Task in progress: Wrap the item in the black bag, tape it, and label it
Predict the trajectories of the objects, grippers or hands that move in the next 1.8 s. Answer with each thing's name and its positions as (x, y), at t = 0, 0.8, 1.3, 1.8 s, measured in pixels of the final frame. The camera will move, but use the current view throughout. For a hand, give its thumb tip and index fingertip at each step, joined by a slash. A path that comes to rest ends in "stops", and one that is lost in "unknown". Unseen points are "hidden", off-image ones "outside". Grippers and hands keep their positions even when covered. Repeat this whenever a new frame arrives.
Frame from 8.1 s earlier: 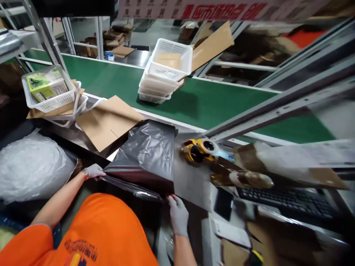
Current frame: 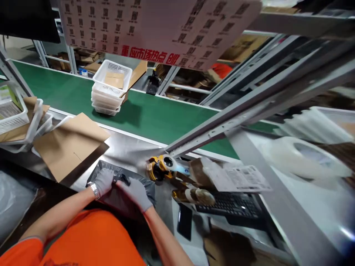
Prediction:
black plastic bag package: (123, 189) (126, 194) (129, 195) (125, 206)
yellow and black tape dispenser: (154, 170) (154, 170) (141, 172) (123, 174)
left hand: (110, 178)/(112, 177) (120, 191)/(114, 180) (119, 196)/(113, 181) (105, 161)/(109, 168)
right hand: (115, 187)/(121, 186) (140, 172)/(139, 168) unknown

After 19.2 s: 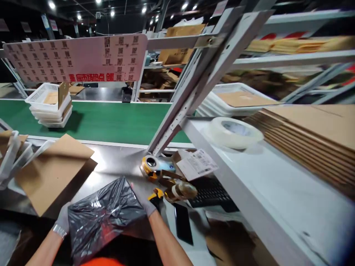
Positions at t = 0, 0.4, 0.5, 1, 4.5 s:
black plastic bag package: (104, 216) (115, 203) (115, 199) (109, 199) (95, 198)
white shipping label: (199, 163) (199, 163) (199, 163) (199, 163) (90, 188)
right hand: (130, 184)/(130, 185) (162, 204)/(144, 198) (157, 203)/(144, 204) (195, 173)/(195, 174) outside

